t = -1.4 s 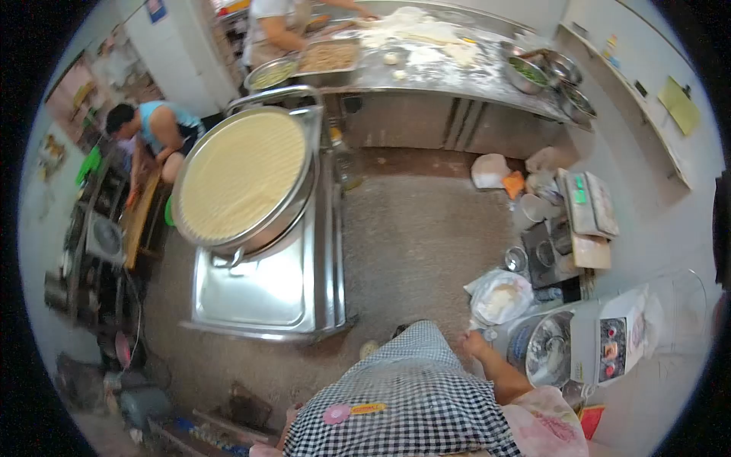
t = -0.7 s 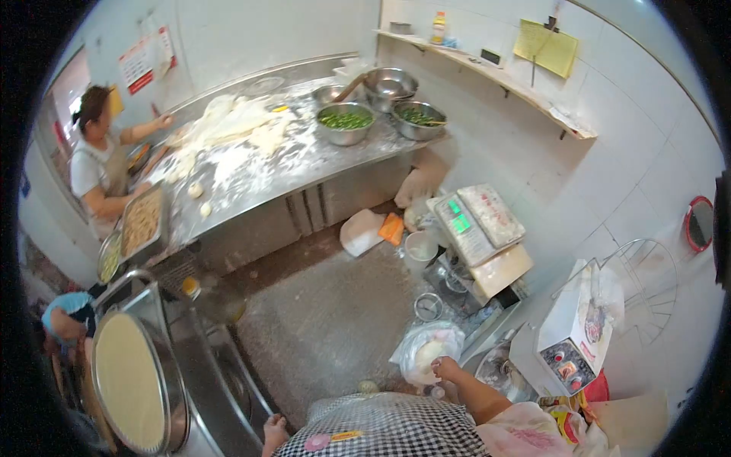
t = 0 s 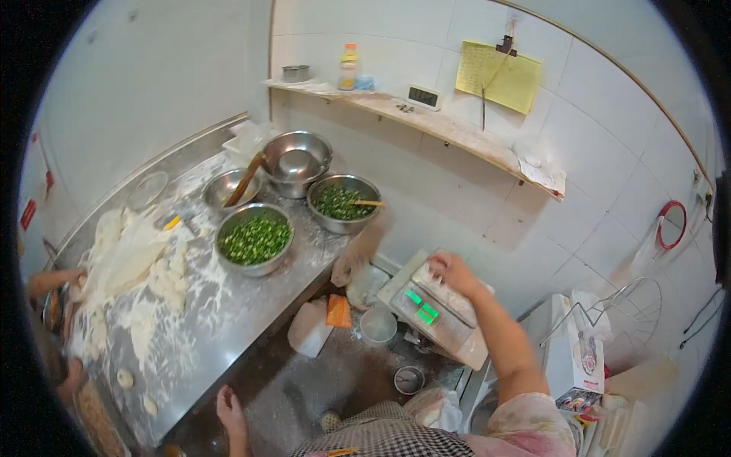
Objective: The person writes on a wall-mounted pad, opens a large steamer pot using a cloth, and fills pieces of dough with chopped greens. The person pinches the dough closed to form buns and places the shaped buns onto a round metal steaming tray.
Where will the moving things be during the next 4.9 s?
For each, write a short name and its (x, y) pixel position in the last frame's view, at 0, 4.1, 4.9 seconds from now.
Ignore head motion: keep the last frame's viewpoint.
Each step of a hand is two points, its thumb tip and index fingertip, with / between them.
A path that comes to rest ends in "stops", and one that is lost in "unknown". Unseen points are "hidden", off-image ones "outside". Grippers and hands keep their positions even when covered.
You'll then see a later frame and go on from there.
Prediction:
left hand: (232, 397)/(225, 388) (307, 212)/(300, 210) (459, 437)/(460, 429)
right hand: (435, 267)/(433, 262) (481, 179)/(479, 171) outside

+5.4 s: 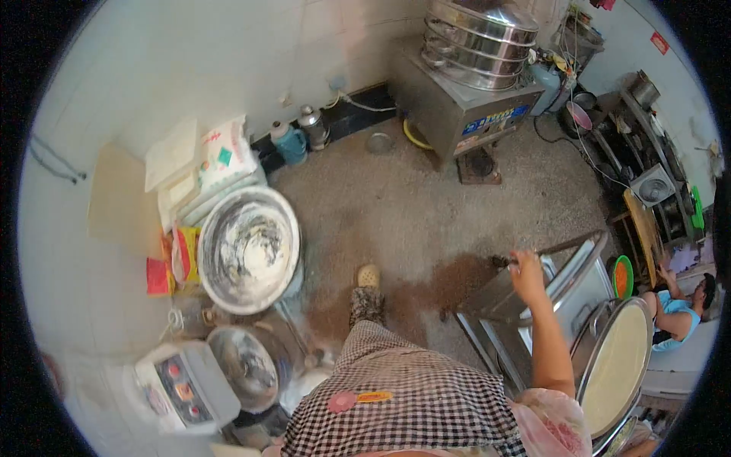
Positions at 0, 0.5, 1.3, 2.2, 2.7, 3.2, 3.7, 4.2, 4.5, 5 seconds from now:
domed steel steamer lid: (488, 13) (488, 13) (488, 13) (483, 9) (480, 6) outside outside outside outside outside
left hand: (299, 384)/(295, 382) (314, 89)/(311, 88) outside outside outside outside outside outside outside outside
right hand: (515, 267)/(514, 254) (473, 292)/(473, 292) (446, 211)/(447, 213) (405, 199)/(403, 205) (399, 197)/(400, 203) (402, 199)/(403, 205) (414, 194)/(415, 199) (416, 180)/(417, 186) (412, 182)/(413, 188) (405, 184)/(406, 191)

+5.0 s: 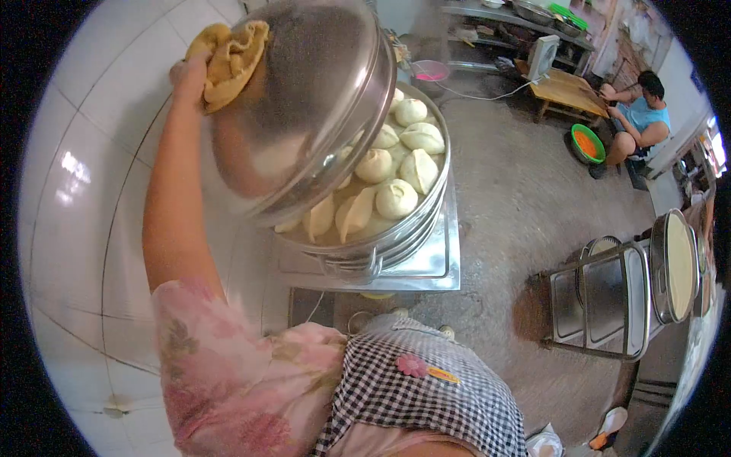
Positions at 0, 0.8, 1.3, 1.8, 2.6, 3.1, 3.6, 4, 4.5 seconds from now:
yellow cloth: (232, 63) (318, 100) (324, 99) (327, 94) (327, 94) hidden hidden hidden hidden
domed steel steamer lid: (298, 109) (372, 147) (420, 139) (420, 139) (420, 139) hidden hidden hidden hidden
left hand: (208, 52)/(196, 66) (298, 81)/(282, 82) (314, 79)/(298, 71) (508, 141)/(521, 123) (662, 359)/(669, 348) (680, 306)/(674, 299) (696, 344)/(698, 335) unknown
right hand: (489, 383)/(490, 380) (492, 398)/(491, 397) (489, 406)/(489, 403) (484, 429)/(486, 426) outside (578, 451)/(574, 450) (617, 439)/(613, 441) (622, 443)/(622, 442) (646, 413)/(644, 411)

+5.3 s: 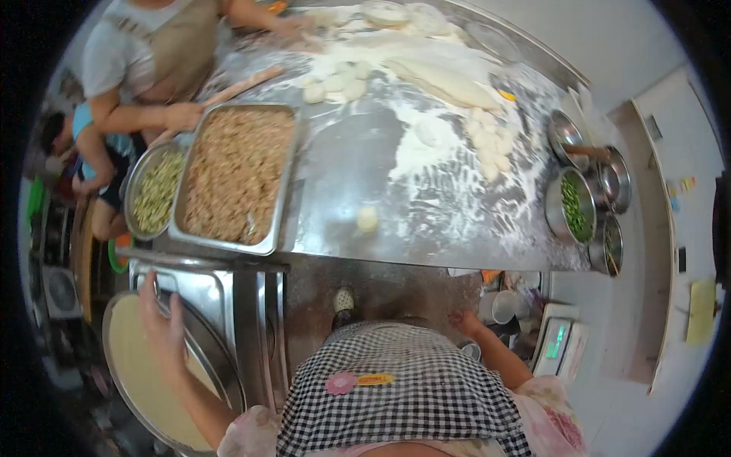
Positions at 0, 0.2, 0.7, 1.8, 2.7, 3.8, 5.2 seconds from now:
round pleated bun: (204, 322) (183, 351) (183, 351) (183, 351) (183, 351) (183, 351) hidden
flat bamboo filling spatula: (611, 260) (611, 260) (611, 260) (628, 266) (600, 262) (551, 228) (474, 187)
left hand: (178, 296)/(160, 268) (376, 257)/(386, 234) (510, 270)/(521, 249) (490, 209)/(492, 183) (514, 172)/(517, 164) (514, 204)/(506, 185) (468, 181)/(467, 158)
right hand: (454, 314)/(451, 315) (469, 340)/(468, 338) (606, 280)/(608, 276) (623, 282)/(622, 277) (593, 281)/(598, 273) (557, 252)/(555, 239) (491, 209)/(492, 201)

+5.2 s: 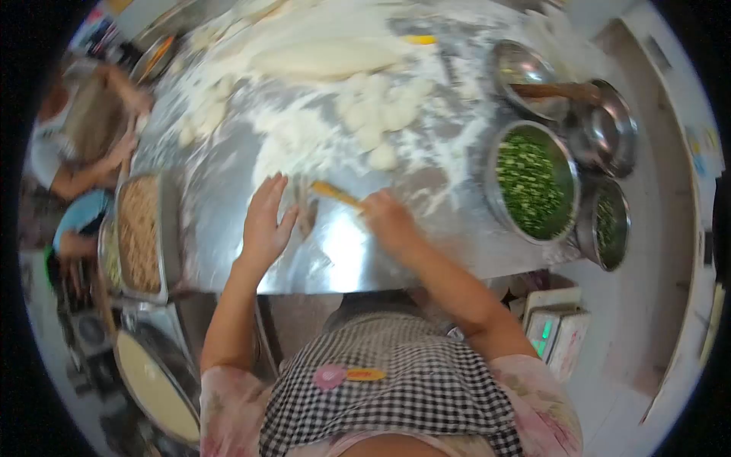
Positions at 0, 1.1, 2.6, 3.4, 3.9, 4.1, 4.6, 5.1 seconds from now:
flat bamboo filling spatula: (339, 195) (433, 190) (617, 239) (601, 228) (608, 229) (598, 227) (623, 225) (627, 224)
dough piece for a greens bun: hidden (410, 228) (613, 203) (601, 208) (598, 208) (592, 206) (620, 204) (629, 220)
left hand: (295, 208)/(286, 179) (403, 206)/(399, 208) (615, 220)/(614, 213) (596, 216)/(601, 199) (592, 214)/(599, 198) (586, 212)/(594, 197) (620, 218)/(625, 199) (637, 233)/(634, 212)
right hand: (366, 222)/(367, 209) (426, 225)/(420, 220) (625, 250)/(623, 248) (616, 241)/(614, 230) (619, 245)/(616, 241) (613, 240)/(610, 239) (638, 252)/(642, 235) (630, 242)/(629, 231)

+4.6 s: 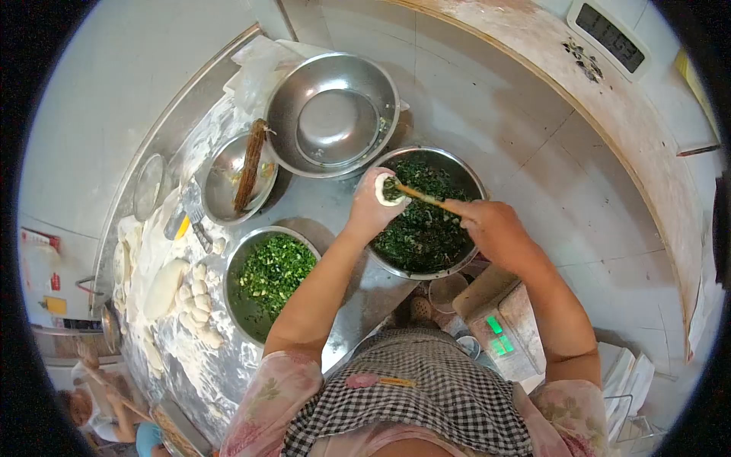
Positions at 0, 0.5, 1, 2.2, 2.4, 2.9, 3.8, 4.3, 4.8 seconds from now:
flat bamboo filling spatula: (427, 199) (441, 182) (423, 210) (450, 212) (450, 212) (450, 212) (450, 212) (450, 212) hidden
dough piece for a greens bun: (389, 190) (397, 211) (389, 229) (350, 265) (320, 322) (236, 407) (247, 419) (312, 387) (329, 369)
left hand: (409, 201)/(392, 175) (415, 221)/(404, 185) (405, 234)/(407, 211) (383, 277)/(359, 234) (355, 340)/(302, 270) (253, 402)/(239, 389) (225, 408)/(237, 400) (293, 360)/(313, 362) (314, 346)/(330, 352)
right hand: (465, 220)/(446, 196) (434, 226)/(428, 208) (454, 232)/(442, 211) (387, 261)/(374, 248) (345, 309)/(322, 297) (244, 421)/(235, 416) (256, 430)/(233, 410) (311, 393)/(308, 383) (420, 202)/(425, 198)

